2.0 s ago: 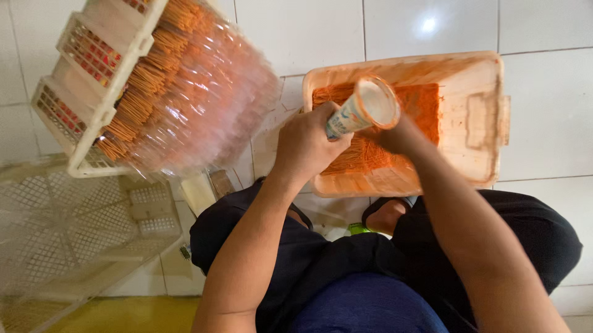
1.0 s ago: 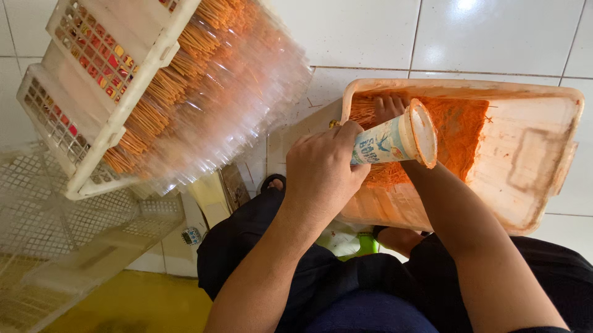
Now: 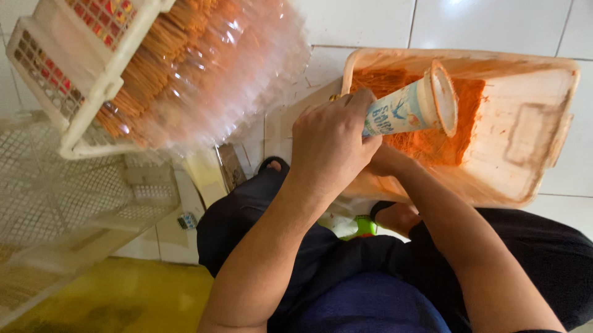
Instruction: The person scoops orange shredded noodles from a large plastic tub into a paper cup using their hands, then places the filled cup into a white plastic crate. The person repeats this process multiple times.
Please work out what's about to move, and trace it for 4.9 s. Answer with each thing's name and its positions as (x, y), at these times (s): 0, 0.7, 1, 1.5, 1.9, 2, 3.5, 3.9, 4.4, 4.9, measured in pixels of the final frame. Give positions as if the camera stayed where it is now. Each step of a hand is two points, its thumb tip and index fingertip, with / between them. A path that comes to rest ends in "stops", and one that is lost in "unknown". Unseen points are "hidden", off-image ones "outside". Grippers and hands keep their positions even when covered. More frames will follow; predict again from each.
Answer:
printed paper cup funnel: (411, 106) (409, 116) (408, 115) (410, 114) (411, 116) (411, 116) (390, 151) stops
left hand: (375, 134)/(365, 113) (375, 141)/(365, 119) (375, 141)/(364, 120) (375, 140)/(365, 119) (376, 140)/(367, 120) (377, 141)/(368, 120) (355, 156)/(350, 159) stops
right hand: (349, 160)/(347, 150) (369, 134)/(373, 124) (356, 159)/(352, 145) (370, 125)/(376, 119) (356, 152)/(352, 142) (357, 155)/(353, 144) (359, 108)/(361, 95) (360, 105)/(363, 93) (362, 103)/(364, 92) (369, 106)/(370, 97)

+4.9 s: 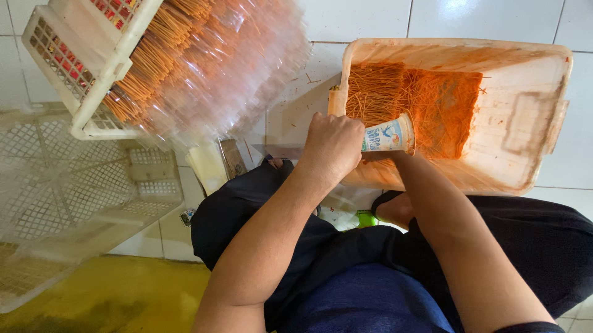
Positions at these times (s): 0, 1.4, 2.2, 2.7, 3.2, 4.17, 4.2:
printed paper cup funnel: (388, 136) (378, 111) (419, 136) (431, 135) (394, 96) hidden hidden
bundle of orange noodle sticks: hidden (407, 125) (488, 101) (455, 118) (426, 134) (394, 125) (379, 119)
clear plastic bag: (283, 151) hidden hidden hidden (422, 132) (388, 122) (373, 116)
left hand: (352, 142)/(350, 144) (352, 136)/(341, 125) (424, 162)/(413, 151) (430, 155)/(431, 132) (452, 164)/(446, 142) (413, 163)/(422, 128) (395, 158)/(403, 123)
right hand: (365, 103)/(366, 95) (404, 126)/(396, 114) (472, 107)/(479, 88) (546, 161)/(500, 95) (388, 145)/(390, 111) (366, 136)/(376, 97) (367, 136)/(377, 96)

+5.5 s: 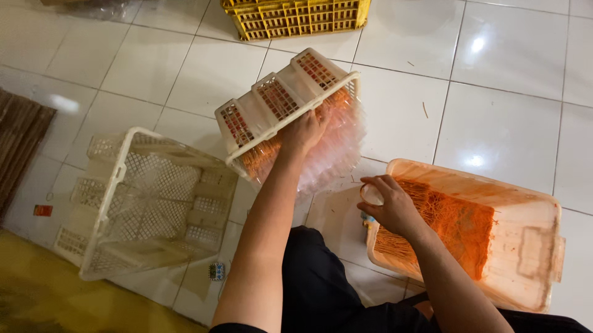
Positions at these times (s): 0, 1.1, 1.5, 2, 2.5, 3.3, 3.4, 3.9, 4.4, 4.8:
printed paper cup funnel: (372, 198) (226, 215) (349, 188) (506, 229) (460, 195) (395, 187) (396, 186) (396, 188) (414, 237) (417, 220)
clear plastic bag: hidden (261, 239) (297, 211) (464, 242) hidden hidden hidden hidden (336, 244) (341, 232)
left hand: (330, 111)/(312, 96) (243, 227)/(242, 224) (286, 206)/(287, 205) (478, 244)/(454, 234) (441, 207)/(437, 195) (383, 201)/(374, 196) (386, 201)/(375, 195) (385, 206)/(375, 201) (390, 250)/(387, 244) (393, 229)/(388, 228)
right hand: (358, 206)/(362, 179) (222, 230)/(217, 205) (330, 195)/(362, 176) (506, 227)/(509, 204) (434, 210)/(438, 190) (400, 208)/(412, 180) (402, 205)/(409, 181) (406, 206)/(407, 188) (398, 199)/(402, 185) (399, 189)/(401, 182)

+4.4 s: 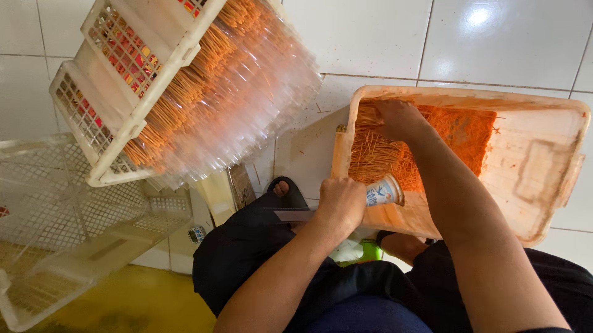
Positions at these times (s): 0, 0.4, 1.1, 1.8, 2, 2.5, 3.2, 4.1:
printed paper cup funnel: (383, 191) (383, 180) (382, 170) (383, 193) (384, 194) (386, 188) (378, 175) (414, 205)
bundle of orange noodle sticks: hidden hidden hidden hidden hidden (372, 154) (413, 156) (485, 177)
clear plastic bag: (292, 216) (289, 211) (273, 206) (287, 210) (288, 210) (286, 210) hidden (370, 248)
left hand: (355, 211)/(352, 205) (354, 196)/(347, 195) (352, 190)/(345, 180) (351, 206)/(349, 201) (353, 208)/(351, 203) (353, 203)/(351, 196) (347, 195)/(344, 183) (413, 234)/(403, 216)
right hand: (371, 130)/(377, 108) (371, 118)/(374, 106) (366, 191)/(352, 179) (366, 182)/(359, 172) (359, 170)/(354, 160) (375, 175)/(371, 170) (403, 166)/(397, 148) (484, 174)/(500, 152)

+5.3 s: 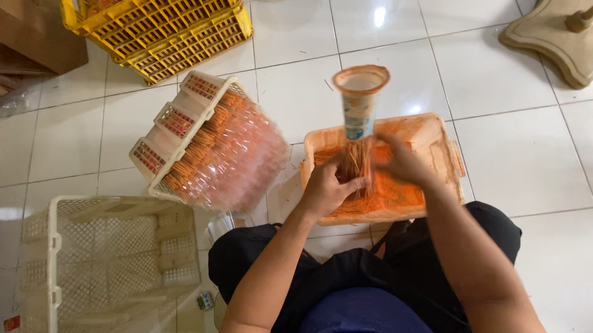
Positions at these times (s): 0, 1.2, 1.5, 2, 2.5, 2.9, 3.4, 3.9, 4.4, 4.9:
printed paper cup funnel: (359, 102) (330, 180) (305, 180) (255, 196) (184, 219) (177, 237) (182, 203) (346, 143) (348, 139) (339, 131)
bundle of orange noodle sticks: (356, 166) (346, 156) hidden hidden hidden hidden hidden hidden hidden hidden
clear plastic bag: (356, 165) (341, 150) (257, 157) (197, 184) hidden hidden hidden hidden hidden hidden
clear plastic bag: hidden hidden hidden hidden hidden (238, 245) (207, 244) (318, 174) hidden hidden
left hand: (369, 179)/(364, 165) (332, 142)/(329, 121) (261, 163)/(262, 152) (200, 181)/(196, 176) (196, 229)/(184, 233) (225, 243)/(223, 243) (191, 238)/(195, 238) (307, 170)/(306, 171) (353, 161)/(346, 156) (328, 149)/(319, 143)
right hand: (368, 165)/(368, 134) (330, 196)/(321, 159) (308, 198)/(298, 175) (259, 211)/(247, 190) (187, 237)/(167, 211) (180, 249)/(161, 228) (187, 211)/(178, 188) (343, 148)/(340, 126) (378, 109)/(371, 94) (332, 161)/(330, 149)

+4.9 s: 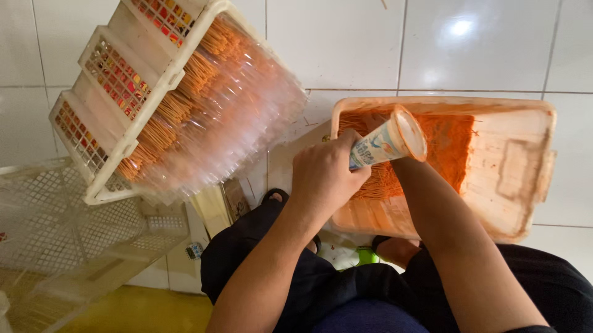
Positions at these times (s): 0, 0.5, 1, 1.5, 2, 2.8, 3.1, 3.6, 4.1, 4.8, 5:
printed paper cup funnel: (389, 141) (374, 136) (355, 178) (353, 178) (352, 169) (363, 192) (360, 193) (348, 205) (354, 203) (356, 195) (358, 194)
clear plastic bag: hidden hidden (255, 201) (254, 205) (241, 210) (256, 219) (255, 219) (256, 222) (258, 223) (255, 221) (254, 219)
left hand: (366, 164)/(354, 152) (351, 159)/(340, 143) (327, 189)/(322, 186) (323, 194)/(320, 191) (326, 189)/(317, 180) (328, 205)/(327, 200) (326, 207)/(325, 202) (317, 216)/(320, 209) (320, 218)/(320, 212) (324, 209)/(323, 203) (324, 208)/(323, 202)
right hand: (353, 131)/(354, 112) (348, 129)/(346, 110) (361, 142)/(358, 119) (360, 137)/(360, 125) (362, 198)/(344, 180) (356, 192)/(350, 177) (359, 197)/(353, 184) (359, 210)/(355, 201) (353, 200)/(351, 193) (369, 197)/(363, 189) (354, 187)/(351, 179)

